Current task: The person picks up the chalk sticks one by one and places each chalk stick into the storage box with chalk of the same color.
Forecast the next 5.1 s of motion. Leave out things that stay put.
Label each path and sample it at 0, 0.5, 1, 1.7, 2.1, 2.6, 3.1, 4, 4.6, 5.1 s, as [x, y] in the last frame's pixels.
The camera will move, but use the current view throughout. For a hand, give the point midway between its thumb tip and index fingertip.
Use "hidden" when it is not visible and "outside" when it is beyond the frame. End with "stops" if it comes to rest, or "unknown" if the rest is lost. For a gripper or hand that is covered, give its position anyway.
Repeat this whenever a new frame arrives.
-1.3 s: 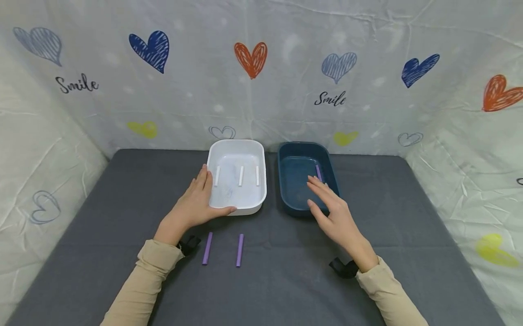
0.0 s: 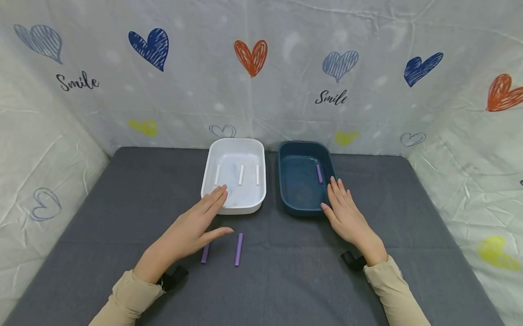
purple chalk stick: [239, 249] [239, 249] [239, 249] [239, 251] [243, 250] [250, 243] [262, 235] [278, 220] [287, 206] [294, 195]
left hand: [216, 210] [226, 241] [226, 248] [229, 246] [231, 243] [239, 237] [250, 230] [265, 216] [274, 202] [281, 192]

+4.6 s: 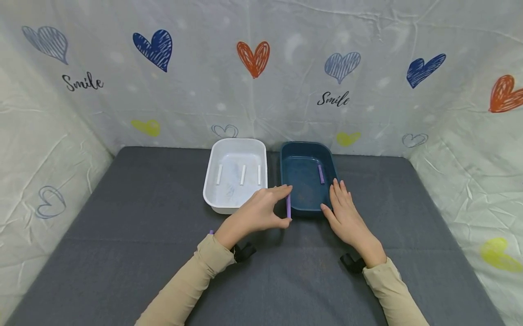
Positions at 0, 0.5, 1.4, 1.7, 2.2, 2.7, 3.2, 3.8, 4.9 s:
purple chalk stick: [288, 206] [296, 196] [308, 181] [309, 176] [307, 170] hidden hidden hidden [304, 175]
left hand: [276, 202] [282, 192] [296, 179] [296, 175] [294, 171] [296, 171] [293, 175] [293, 176] [295, 164]

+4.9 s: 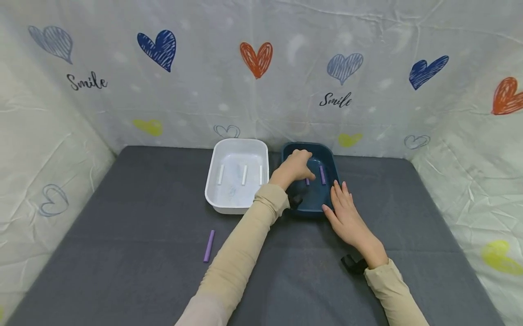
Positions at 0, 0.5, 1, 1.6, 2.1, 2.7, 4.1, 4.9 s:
left hand: [297, 165] [300, 167] [287, 174] [257, 190] [232, 215] [202, 240] [198, 241] [207, 239]

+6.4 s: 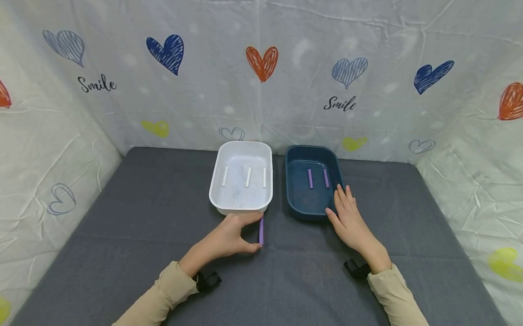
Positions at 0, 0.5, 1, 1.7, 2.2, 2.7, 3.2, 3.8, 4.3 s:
purple chalk stick: [261, 230] [273, 226] [285, 213] [294, 193] [295, 177] [298, 169] hidden hidden hidden
left hand: [248, 227] [259, 223] [271, 210] [280, 191] [281, 175] [284, 168] [286, 170] [284, 177] [283, 177]

